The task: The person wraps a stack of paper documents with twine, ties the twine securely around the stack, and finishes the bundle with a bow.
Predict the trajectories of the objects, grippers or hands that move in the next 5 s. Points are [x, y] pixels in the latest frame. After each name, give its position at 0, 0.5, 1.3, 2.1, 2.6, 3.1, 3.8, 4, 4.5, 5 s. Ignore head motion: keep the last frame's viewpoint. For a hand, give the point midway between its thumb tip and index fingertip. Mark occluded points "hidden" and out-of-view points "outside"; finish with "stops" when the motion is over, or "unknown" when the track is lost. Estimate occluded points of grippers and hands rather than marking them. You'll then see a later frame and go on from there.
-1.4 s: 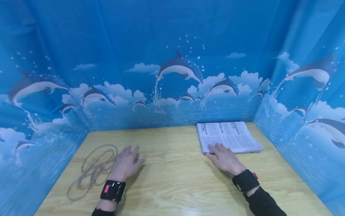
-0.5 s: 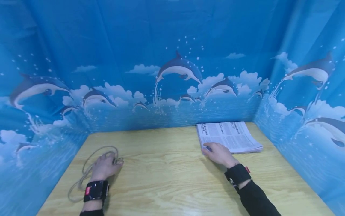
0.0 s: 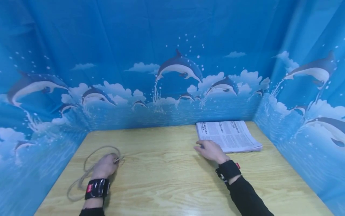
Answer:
beige twine: [97, 166] [101, 166] [131, 157] [141, 157] [150, 155] [164, 150] [153, 153] [153, 154] [163, 150] [168, 157]
left hand: [116, 164] [125, 160] [153, 147] [164, 149] [168, 150] [155, 152] [129, 146] [119, 145] [104, 148] [104, 157]
right hand: [195, 145] [195, 146] [194, 147] [176, 149] [173, 150] [193, 137] [219, 129] [233, 129] [252, 127] [244, 127]

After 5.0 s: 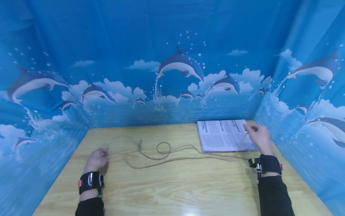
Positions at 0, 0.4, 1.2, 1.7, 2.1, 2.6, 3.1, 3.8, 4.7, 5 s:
beige twine: [168, 156] [168, 156] [169, 154] [171, 152] [173, 150] [181, 166] [180, 170] stops
left hand: [105, 155] [140, 157] [149, 168] [136, 157] [121, 158] [101, 161] [106, 154] [138, 153] [107, 157] unknown
right hand: [245, 126] [213, 136] [187, 148] [206, 137] [239, 127] [295, 126] [253, 128] [207, 146] [257, 145] unknown

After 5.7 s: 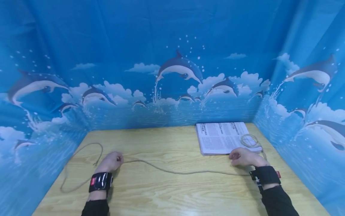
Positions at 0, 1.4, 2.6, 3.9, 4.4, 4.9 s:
stack of printed papers: [226, 139] [225, 138] [223, 138] [213, 141] [208, 142] [202, 143]
left hand: [121, 164] [140, 163] [155, 163] [174, 153] [180, 149] [179, 150]
right hand: [231, 162] [236, 147] [245, 149] [235, 149] [230, 149] [226, 153]

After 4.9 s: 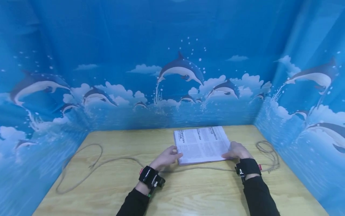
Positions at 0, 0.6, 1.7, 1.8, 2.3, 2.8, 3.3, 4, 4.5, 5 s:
stack of printed papers: [203, 145] [201, 145] [193, 145] [193, 145] [192, 144] [189, 145] [188, 145] [185, 138] [184, 139] [179, 152]
left hand: [180, 151] [173, 144] [173, 145] [173, 146] [171, 142] [171, 145] [169, 146] [162, 139] [156, 139] [151, 144]
right hand: [226, 154] [224, 153] [216, 155] [215, 155] [214, 155] [212, 155] [210, 155] [208, 152] [207, 135] [202, 140]

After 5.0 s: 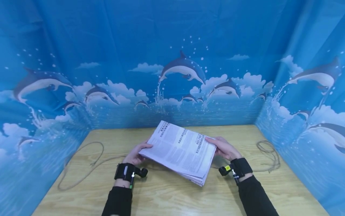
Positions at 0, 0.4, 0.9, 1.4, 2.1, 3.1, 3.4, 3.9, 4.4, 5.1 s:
beige twine: [167, 170] [167, 170] [167, 170] [167, 170] [167, 170] [167, 170] [167, 170] [158, 166] stops
stack of printed papers: [180, 151] [178, 147] [176, 154] [180, 155] [179, 166] [180, 167] [180, 167] [182, 165] stops
left hand: [152, 142] [147, 135] [157, 140] [163, 143] [162, 149] [157, 166] [158, 165] [154, 165] [144, 162] [144, 151]
right hand: [203, 139] [202, 140] [195, 150] [191, 148] [195, 165] [199, 163] [197, 161] [204, 162] [207, 159] [206, 147]

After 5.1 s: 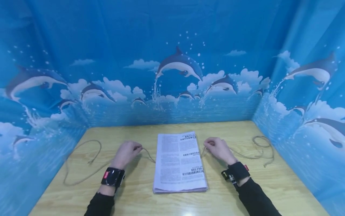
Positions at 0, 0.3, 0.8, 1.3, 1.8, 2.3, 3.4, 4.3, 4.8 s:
beige twine: [155, 162] [155, 161] [154, 156] [160, 141] [172, 135] [175, 138] [175, 139] [173, 141] [172, 143]
left hand: [142, 149] [147, 139] [154, 127] [160, 130] [169, 131] [176, 134] [172, 145] [170, 144] [166, 140]
right hand: [204, 144] [204, 137] [201, 134] [185, 133] [174, 139] [172, 139] [178, 134] [177, 139] [177, 139]

